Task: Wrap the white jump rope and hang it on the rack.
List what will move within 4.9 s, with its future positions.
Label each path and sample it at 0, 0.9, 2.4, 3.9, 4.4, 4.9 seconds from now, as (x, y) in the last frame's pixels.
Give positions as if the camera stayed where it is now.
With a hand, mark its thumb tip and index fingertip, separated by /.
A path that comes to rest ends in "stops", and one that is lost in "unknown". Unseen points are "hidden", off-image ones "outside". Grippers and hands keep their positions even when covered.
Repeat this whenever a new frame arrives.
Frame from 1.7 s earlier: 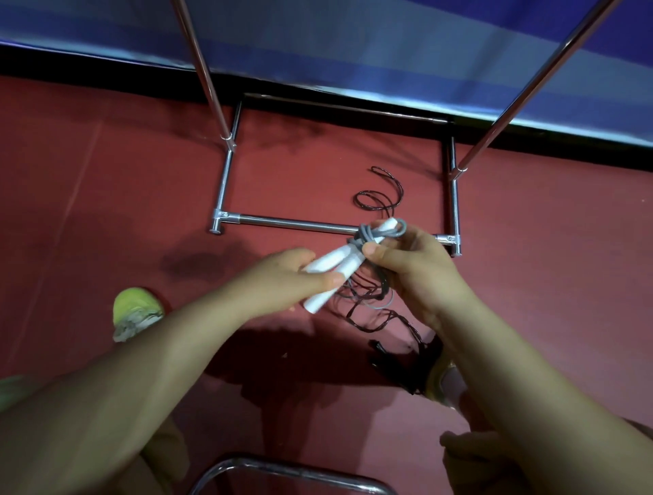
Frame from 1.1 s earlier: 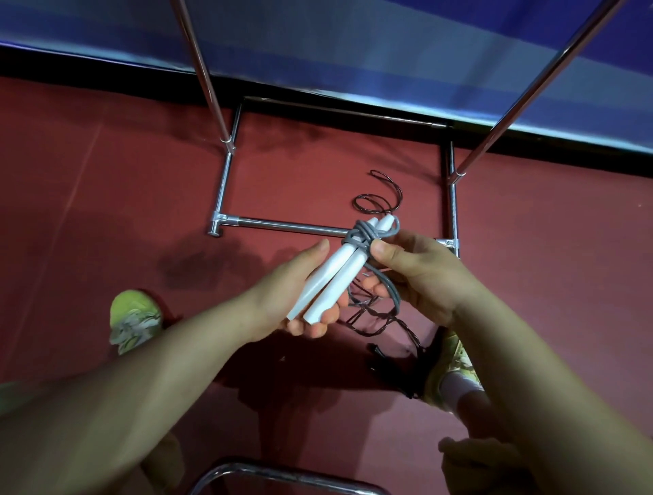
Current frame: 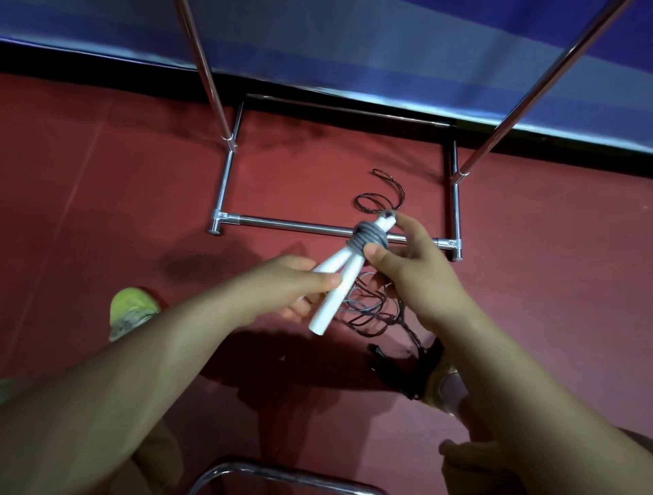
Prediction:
white-handled jump rope with gray cord: (356, 257) (344, 253) (356, 255) (348, 266) (347, 266) (346, 253)
left hand: (347, 284)/(337, 290) (331, 255)/(330, 301) (336, 237)/(355, 304) (338, 285)/(318, 277) (343, 251)/(336, 312) (343, 248)/(325, 291)
right hand: (363, 246)/(375, 212) (356, 245)/(364, 277) (370, 234)/(349, 257) (350, 263)/(360, 259) (352, 260)/(357, 254) (351, 248)/(368, 302)

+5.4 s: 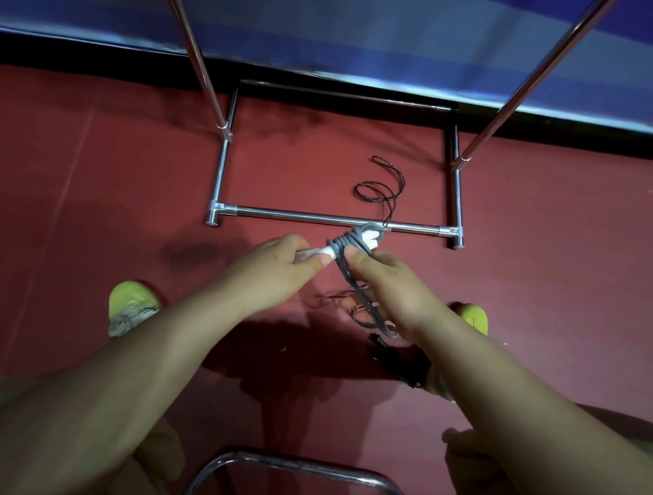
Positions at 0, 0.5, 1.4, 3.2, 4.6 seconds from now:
white-handled jump rope with gray cord: (343, 248) (342, 255) (345, 249) (358, 249) (349, 245)
left hand: (328, 251)/(313, 255) (343, 289)/(304, 277) (333, 241)/(338, 286) (341, 240)/(348, 281) (335, 230)/(337, 297)
right hand: (343, 245)/(341, 256) (346, 249)/(359, 231) (361, 240)/(353, 245) (369, 212)/(347, 253) (356, 240)/(372, 274)

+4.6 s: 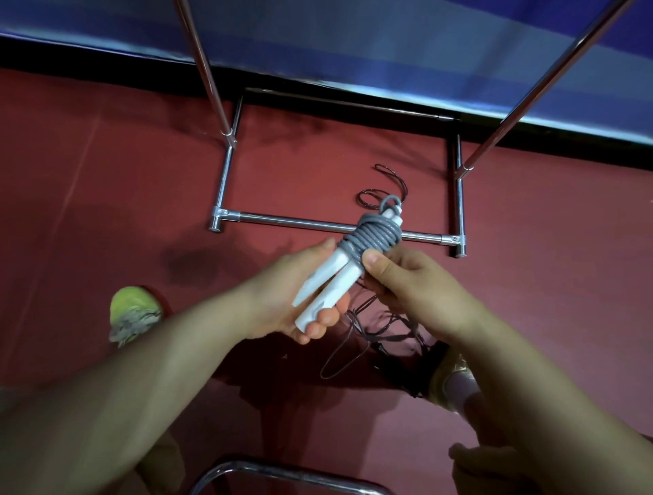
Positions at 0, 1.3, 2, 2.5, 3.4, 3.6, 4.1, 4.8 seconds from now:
white-handled jump rope with gray cord: (355, 256) (362, 257) (356, 256) (348, 248) (369, 249) (365, 244) (354, 239) (360, 269)
left hand: (341, 241)/(342, 309) (354, 261)/(353, 281) (341, 251)/(345, 300) (338, 257)/(321, 286) (342, 248)/(370, 306) (336, 237)/(364, 304) (327, 227)/(344, 288) (351, 287)/(335, 287)
right hand: (362, 252)/(378, 285) (362, 253)/(367, 295) (363, 253)/(366, 287) (363, 256)/(361, 278) (385, 257)/(369, 270) (377, 250)/(361, 280) (370, 243)/(380, 302) (359, 260)/(346, 301)

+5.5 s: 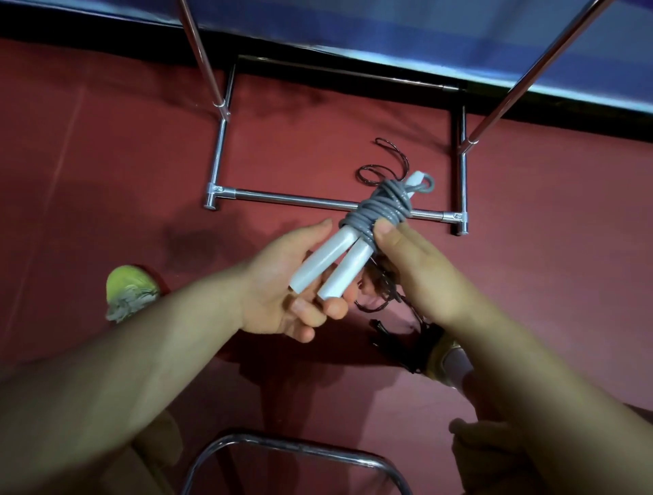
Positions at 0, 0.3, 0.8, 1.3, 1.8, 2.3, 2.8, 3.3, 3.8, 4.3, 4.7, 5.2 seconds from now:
white-handled jump rope with gray cord: (365, 227) (351, 235) (358, 248) (373, 223) (353, 227) (352, 237) (362, 229) (358, 231) (351, 231) (353, 233) (354, 222) (351, 233)
left hand: (338, 218)/(355, 297) (329, 240)/(336, 289) (354, 262)/(323, 268) (330, 207)/(368, 289) (327, 218)/(336, 273) (339, 244)/(317, 261) (352, 232)/(350, 264) (342, 223)/(352, 280) (340, 231)/(323, 265) (343, 257)/(313, 239) (323, 209)/(358, 276) (327, 216)/(344, 272)
right hand: (373, 220)/(355, 251) (360, 230)/(358, 278) (352, 232)/(348, 284) (374, 229)/(352, 255) (354, 232)/(364, 278) (361, 225)/(344, 278) (352, 232)/(352, 263) (358, 228)/(362, 267) (356, 231)/(364, 291) (351, 231)/(355, 269) (363, 247)/(355, 255) (354, 242)/(372, 273)

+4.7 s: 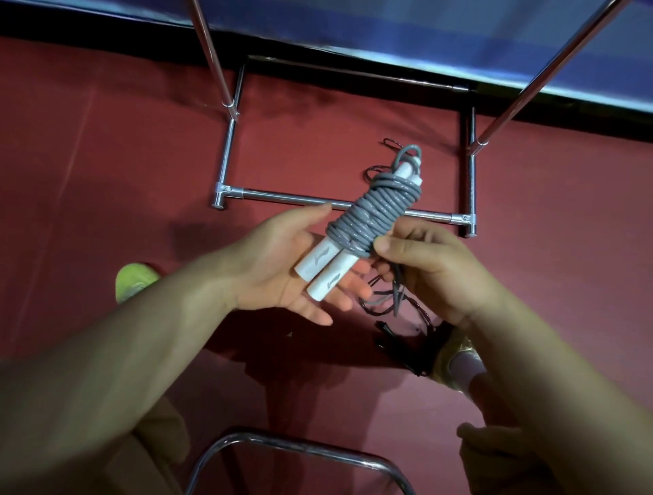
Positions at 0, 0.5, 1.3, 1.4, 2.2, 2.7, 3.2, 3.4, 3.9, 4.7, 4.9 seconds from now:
white-handled jump rope with gray cord: (365, 223) (361, 234) (363, 247) (367, 241) (358, 239) (358, 251) (362, 242) (358, 244) (360, 248) (351, 257) (345, 253)
left hand: (335, 211)/(367, 278) (337, 217)/(354, 273) (372, 278)/(340, 266) (380, 266)/(360, 285) (363, 235)/(336, 285) (356, 275)/(311, 270) (341, 216)/(349, 283) (339, 218)/(339, 282) (353, 244)/(318, 265) (357, 221)/(361, 282) (341, 208)/(354, 279)
right hand: (373, 248)/(366, 256) (364, 244)/(382, 275) (358, 240)/(353, 270) (368, 241)/(356, 261) (359, 240)/(364, 286) (362, 229)/(339, 261) (372, 229)/(358, 262) (374, 231)/(383, 271) (370, 225)/(366, 266) (361, 237)/(366, 269) (363, 241)/(367, 276)

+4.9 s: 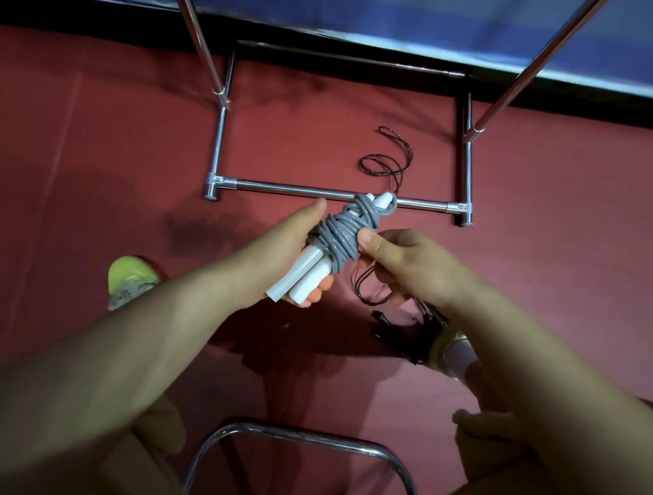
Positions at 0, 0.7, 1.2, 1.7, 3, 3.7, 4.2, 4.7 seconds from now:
white-handled jump rope with gray cord: (338, 242) (327, 234) (304, 212) (318, 234) (336, 255) (324, 275) (320, 281) (329, 278)
left hand: (333, 196)/(348, 268) (328, 218)/(341, 234) (306, 194)/(322, 217) (344, 247)/(339, 229) (351, 251)/(345, 245) (360, 229)/(366, 256) (348, 240)/(345, 237) (356, 233)/(360, 221)
right hand: (356, 229)/(361, 265) (344, 245)/(344, 233) (369, 230)/(386, 244) (397, 217)/(361, 216) (392, 203)/(389, 200) (375, 219)/(360, 226) (371, 224)/(358, 229) (366, 226)/(358, 237)

